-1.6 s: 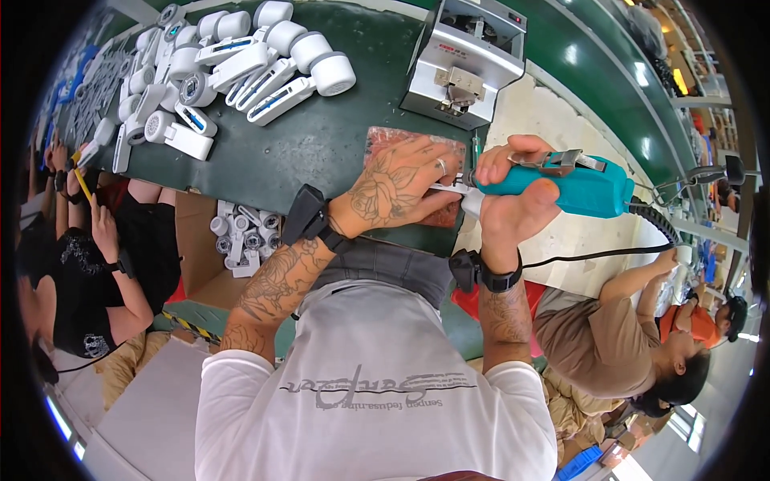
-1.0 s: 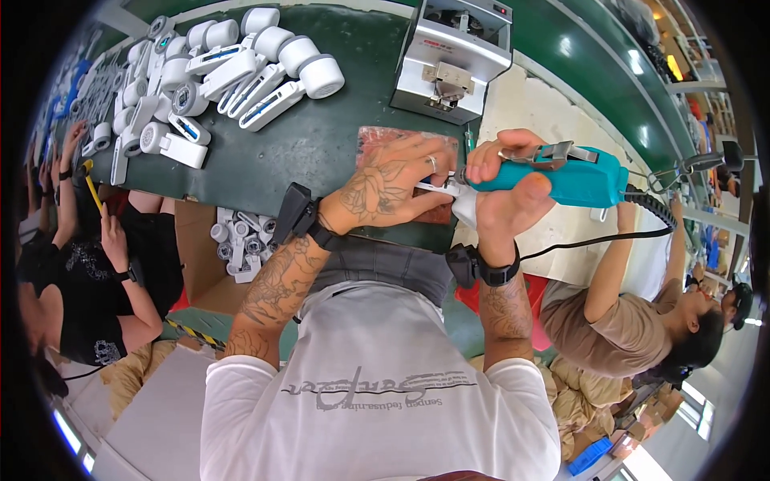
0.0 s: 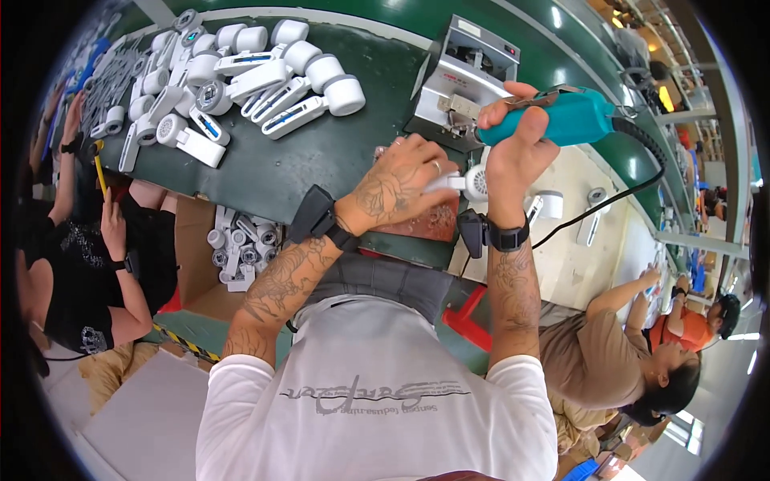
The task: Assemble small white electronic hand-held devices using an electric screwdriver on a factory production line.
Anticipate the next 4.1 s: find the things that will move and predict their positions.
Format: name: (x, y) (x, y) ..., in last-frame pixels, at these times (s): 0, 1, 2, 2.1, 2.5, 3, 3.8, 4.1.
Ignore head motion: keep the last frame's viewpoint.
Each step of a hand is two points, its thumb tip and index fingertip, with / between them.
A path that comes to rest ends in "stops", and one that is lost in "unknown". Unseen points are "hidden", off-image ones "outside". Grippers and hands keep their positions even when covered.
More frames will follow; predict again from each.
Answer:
teal electric screwdriver: (547, 120) (538, 142) (536, 98) (527, 90) (547, 131) (544, 174) (563, 188) (549, 184)
right hand: (537, 111)/(509, 88) (524, 138)/(501, 124) (515, 85)/(497, 78) (505, 81)/(490, 76) (528, 117)/(502, 110) (529, 168)/(509, 146) (556, 192)/(523, 154) (533, 184)/(509, 152)

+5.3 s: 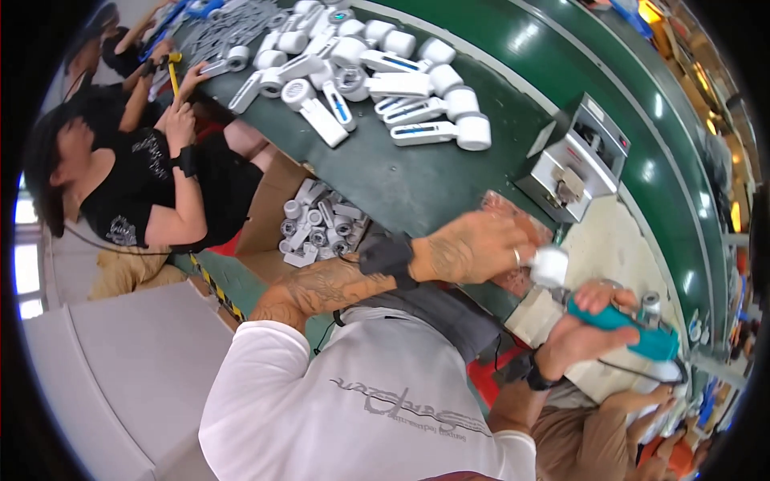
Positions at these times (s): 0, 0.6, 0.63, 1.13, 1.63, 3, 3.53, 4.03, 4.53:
teal electric screwdriver: (622, 327) (591, 334) (591, 337) (594, 376) (624, 318) (625, 179) (627, 175) (631, 231) (621, 240)
white handheld fan: (603, 287) (603, 287) (603, 287) (602, 288) (551, 260) (536, 246) (533, 242) (540, 248) (537, 248)
left hand: (506, 260)/(527, 244) (471, 121)/(458, 91) (507, 160)/(500, 132) (591, 292)/(589, 271) (536, 259)/(539, 245) (523, 253)/(540, 236) (524, 255)/(538, 235) stops
right hand: (632, 342)/(615, 291) (578, 338)/(571, 298) (572, 340)/(571, 302) (574, 361)/(581, 339) (616, 314)/(607, 287) (611, 165)/(596, 155) (615, 164)/(598, 156) (619, 215)/(602, 199) (611, 231)/(593, 215)

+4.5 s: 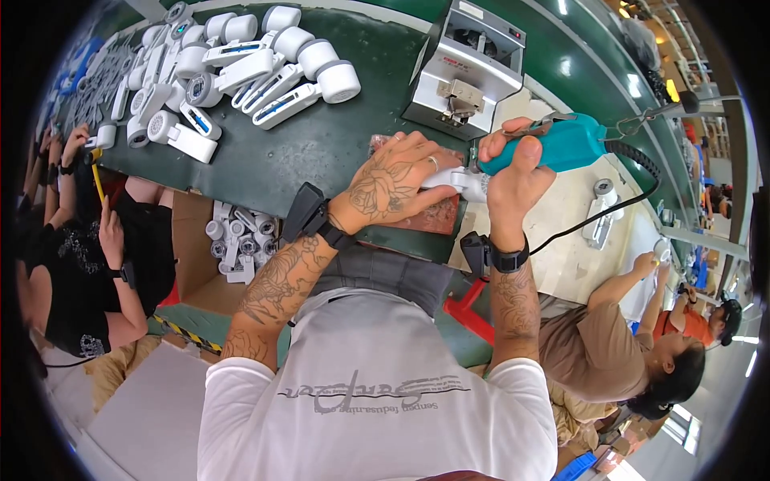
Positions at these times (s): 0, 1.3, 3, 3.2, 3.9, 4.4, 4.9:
teal electric screwdriver: (547, 146) (552, 119) (565, 274) (555, 271) (538, 289) (549, 279) (602, 211)
white handheld fan: (452, 182) (454, 179) (193, 58) (168, 69) hidden hidden hidden
white handheld fan: hidden hidden hidden hidden (598, 203) (586, 190) (463, 187)
left hand: (448, 194)/(455, 164) (443, 185)/(452, 162) (197, 81)/(195, 64) (169, 70)/(162, 62) (599, 216)/(581, 193) (584, 198)/(576, 185) (449, 186)/(449, 175)
right hand: (531, 139)/(506, 126) (532, 107)/(504, 98) (570, 295)/(543, 240) (553, 280)/(531, 235) (508, 292)/(530, 266) (519, 282)/(535, 262) (597, 216)/(563, 161)

